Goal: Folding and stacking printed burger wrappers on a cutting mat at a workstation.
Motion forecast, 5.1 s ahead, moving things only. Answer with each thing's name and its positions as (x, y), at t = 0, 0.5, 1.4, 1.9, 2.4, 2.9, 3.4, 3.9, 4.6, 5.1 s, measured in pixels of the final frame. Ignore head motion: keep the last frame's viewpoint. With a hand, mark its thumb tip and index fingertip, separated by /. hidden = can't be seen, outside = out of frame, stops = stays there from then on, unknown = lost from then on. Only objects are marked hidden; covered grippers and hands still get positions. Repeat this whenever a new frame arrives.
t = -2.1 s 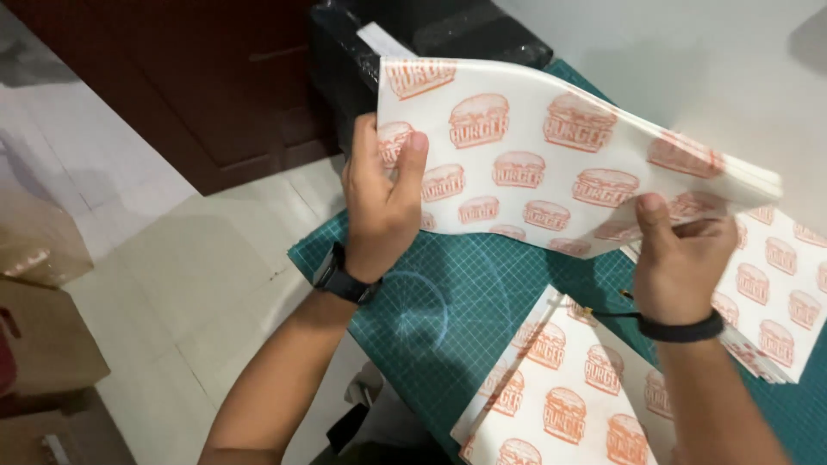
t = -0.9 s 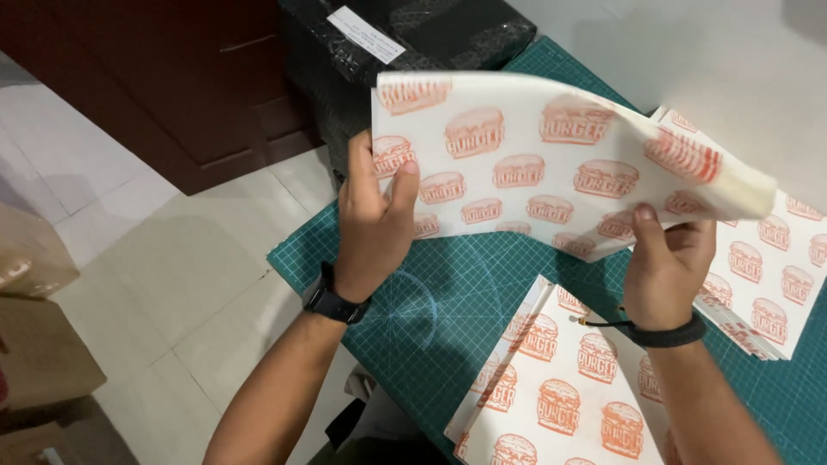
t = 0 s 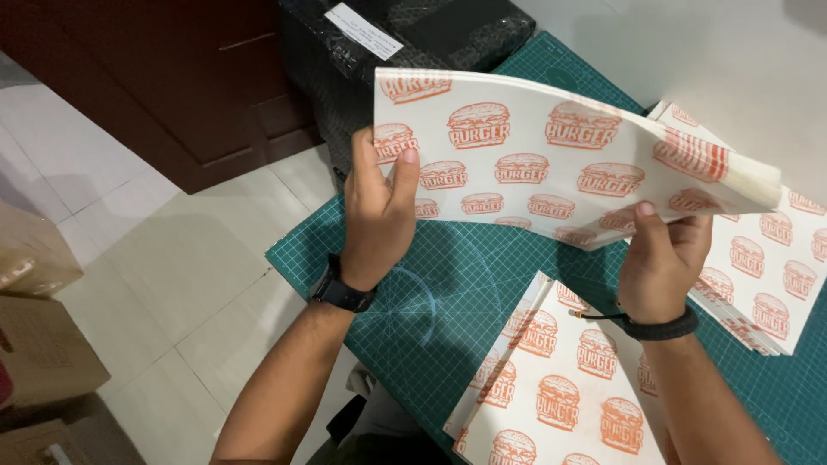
sheaf of printed burger wrappers: (545, 158) (546, 152) (518, 184) (675, 169) (796, 198) (741, 212) (721, 218) (730, 212) (726, 217) (726, 217)
left hand: (409, 152)/(400, 131) (407, 149)/(402, 140) (383, 203)/(379, 201) (572, 34)/(576, 42) (708, 106)/(700, 97) (674, 137)/(652, 122) (668, 127)/(642, 121) (608, 217)/(614, 160) (605, 216)/(623, 167) (609, 215)/(623, 193)
right hand: (646, 206)/(679, 177) (633, 200)/(650, 196) (653, 234)/(657, 210) outside outside outside (805, 289)/(812, 290) (804, 285)/(818, 295) (809, 282)/(826, 295) (807, 279)/(821, 295)

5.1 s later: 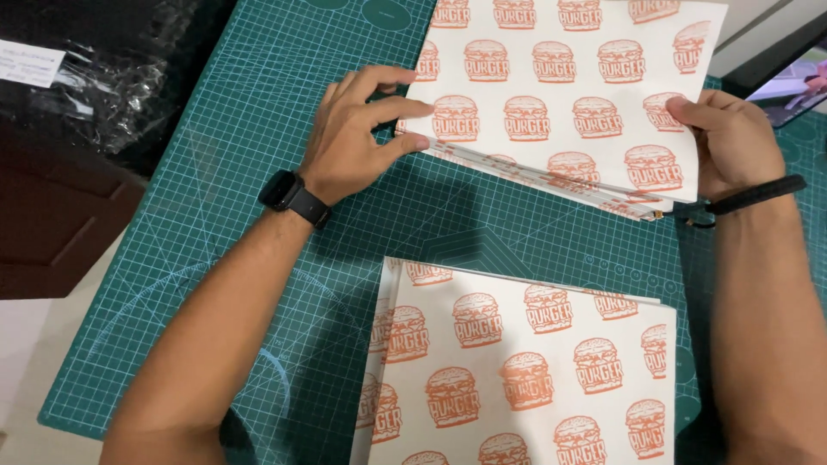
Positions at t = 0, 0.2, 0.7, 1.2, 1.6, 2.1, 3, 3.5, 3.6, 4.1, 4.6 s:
left hand: (427, 144)/(429, 111) (431, 144)/(430, 104) (442, 133)/(436, 135) (447, 130)/(435, 142) (443, 130)/(433, 139) (442, 129)/(432, 138) (444, 128)/(433, 139) (445, 129)/(433, 132) (443, 129)/(430, 134) (447, 125)/(440, 137) (439, 140)/(419, 84)
right hand: (670, 104)/(686, 117) (672, 104)/(683, 115) (672, 105)/(678, 111) (670, 111)/(671, 103) (674, 100)/(679, 113) (736, 73)/(754, 69) (572, 198)/(584, 161) (603, 179)/(588, 161) (603, 176)/(589, 162) (592, 197)/(587, 160) (597, 196)/(587, 152)

